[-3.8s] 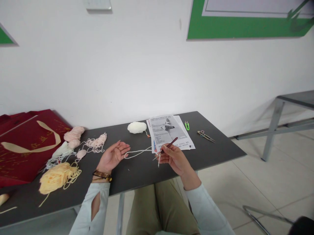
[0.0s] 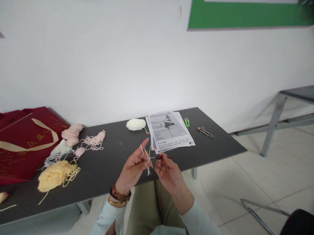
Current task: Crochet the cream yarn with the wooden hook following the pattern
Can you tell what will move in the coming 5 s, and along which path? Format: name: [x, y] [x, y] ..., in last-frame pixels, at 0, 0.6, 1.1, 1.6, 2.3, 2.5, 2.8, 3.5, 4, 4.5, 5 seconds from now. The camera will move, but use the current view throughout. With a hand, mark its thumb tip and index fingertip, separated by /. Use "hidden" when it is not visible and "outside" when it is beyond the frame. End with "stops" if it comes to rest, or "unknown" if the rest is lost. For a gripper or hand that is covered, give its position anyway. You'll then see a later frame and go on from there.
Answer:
dark wooden crochet hook: [160, 157] [163, 159] [162, 159] [160, 161] [165, 162] [161, 174] [164, 173] [160, 170] [165, 159] [163, 158] [162, 159]
cream yarn strand with crochet chain: [148, 160] [149, 162] [147, 162] [147, 164] [147, 162] [146, 163] [148, 162] [147, 160] [144, 159] [141, 161] [143, 162]
left hand: [149, 161]/[148, 140] [151, 164]/[148, 141] [150, 165]/[147, 141] [150, 166]/[148, 142] [149, 162]/[142, 142] [147, 162]/[144, 143] [150, 164]/[147, 143] [149, 160]/[147, 142] [144, 160]/[149, 142] [141, 162]/[149, 143] [144, 160]/[148, 143]
right hand: [163, 155]/[161, 155] [166, 156]/[164, 157] [164, 157]/[163, 157] [164, 159]/[162, 159] [162, 162]/[163, 160] [155, 175]/[156, 169] [157, 174]/[159, 169] [156, 171]/[153, 165] [166, 158]/[163, 156] stops

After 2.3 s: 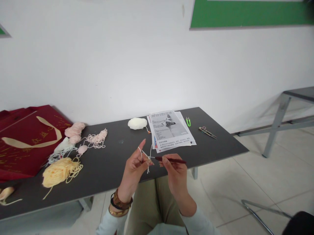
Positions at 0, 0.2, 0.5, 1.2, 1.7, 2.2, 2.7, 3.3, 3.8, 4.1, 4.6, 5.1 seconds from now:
dark wooden crochet hook: [167, 160] [162, 172] [165, 171] [161, 169] [166, 157] [165, 157] [163, 157] [163, 156] [160, 157] [159, 160] [160, 157] [158, 157]
left hand: [150, 160]/[144, 141] [149, 160]/[146, 141] [151, 162]/[149, 142] [150, 158]/[149, 140] [146, 158]/[150, 140] [143, 160]/[150, 142] [145, 158]/[150, 142] [153, 162]/[151, 141] [150, 160]/[148, 139] [150, 161]/[149, 140] [150, 163]/[145, 140] [148, 163]/[141, 138]
right hand: [164, 160]/[165, 159] [157, 173]/[157, 167] [158, 172]/[160, 167] [158, 169]/[154, 163] [168, 156]/[165, 155] [168, 155]/[165, 155] [167, 154]/[164, 156] [165, 153]/[162, 155] [163, 154]/[160, 156] [163, 155]/[161, 158] [164, 154]/[159, 155] [161, 154]/[157, 155]

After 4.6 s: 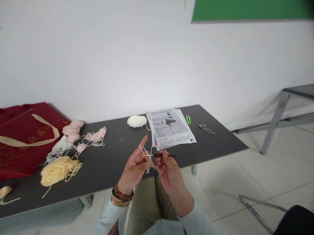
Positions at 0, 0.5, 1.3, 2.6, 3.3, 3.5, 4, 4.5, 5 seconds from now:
dark wooden crochet hook: [161, 155] [158, 155] [164, 163] [165, 156] [162, 155] [161, 155] [161, 155] [165, 159] [164, 161]
left hand: [151, 161]/[145, 138] [148, 161]/[141, 136] [150, 158]/[142, 138] [143, 162]/[148, 141] [150, 164]/[149, 141] [149, 162]/[146, 138] [150, 163]/[148, 139] [151, 161]/[143, 139] [145, 162]/[149, 142]
right hand: [164, 152]/[159, 153] [161, 152]/[157, 153] [159, 161]/[157, 157] [169, 154]/[165, 153] [165, 152]/[161, 152] [164, 152]/[160, 153] [163, 152]/[160, 153] [161, 159]/[158, 156] [161, 161]/[159, 157]

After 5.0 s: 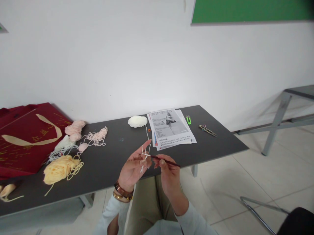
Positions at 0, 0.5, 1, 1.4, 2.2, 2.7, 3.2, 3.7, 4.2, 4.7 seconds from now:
dark wooden crochet hook: [163, 161] [165, 156] [165, 155] [165, 155] [165, 154] [162, 153] [161, 154] [161, 153] [165, 154] [164, 163]
left hand: [145, 161]/[149, 142] [142, 160]/[149, 141] [141, 162]/[149, 142] [141, 163]/[150, 143] [142, 161]/[149, 143] [150, 160]/[151, 141] [151, 160]/[148, 138] stops
right hand: [161, 160]/[159, 157] [168, 154]/[164, 153] [168, 155]/[165, 155] [169, 154]/[166, 154] [169, 152]/[166, 152] [166, 151]/[163, 151] [163, 151]/[160, 152] [164, 151]/[161, 151] [164, 153]/[161, 152] [160, 162]/[156, 157]

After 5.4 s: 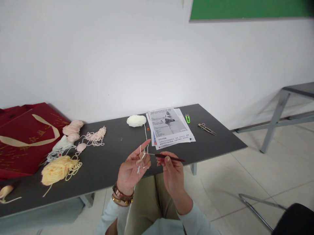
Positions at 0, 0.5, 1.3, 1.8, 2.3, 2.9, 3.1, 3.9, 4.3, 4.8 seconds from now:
dark wooden crochet hook: [165, 157] [166, 156] [161, 154] [161, 154] [161, 153] [160, 155] [160, 155] [159, 152] stops
left hand: [142, 161]/[149, 142] [139, 163]/[147, 142] [147, 161]/[149, 143] [149, 161]/[149, 142] [152, 165]/[150, 142] [151, 159]/[155, 150] [151, 157]/[153, 147] [150, 157]/[149, 144] [149, 158]/[147, 144] [150, 157]/[142, 140]
right hand: [166, 157]/[162, 154] [168, 155]/[165, 154] [166, 151]/[162, 151] [164, 150]/[160, 151] [163, 151]/[159, 152] [164, 151]/[160, 152] [164, 151]/[160, 152] [162, 150]/[158, 151] [161, 150]/[158, 151] [159, 150]/[156, 150]

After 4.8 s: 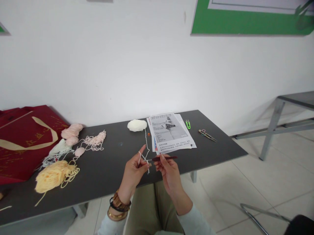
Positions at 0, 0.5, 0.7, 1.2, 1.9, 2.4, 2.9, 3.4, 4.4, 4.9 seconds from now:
dark wooden crochet hook: [161, 159] [160, 174] [162, 166] [163, 163] [166, 163] [163, 163] [164, 163] [164, 164] stops
cream yarn strand with crochet chain: [147, 161] [148, 164] [147, 165] [146, 167] [144, 169] [147, 168] [152, 168] [151, 170] [153, 169] [151, 171]
left hand: [152, 163]/[144, 146] [149, 166]/[149, 151] [149, 167]/[150, 151] [148, 171]/[149, 148] [145, 172]/[150, 149] [149, 170]/[150, 148] [156, 174]/[155, 152] [155, 175]/[151, 147] [157, 178]/[152, 151] [157, 174]/[150, 150]
right hand: [161, 156]/[158, 157] [156, 173]/[152, 168] [159, 165]/[156, 162] [165, 162]/[162, 161] [169, 160]/[165, 160] [167, 159]/[164, 161] [165, 161]/[162, 160] [165, 162]/[161, 162] [168, 161]/[164, 162] [168, 161]/[163, 163]

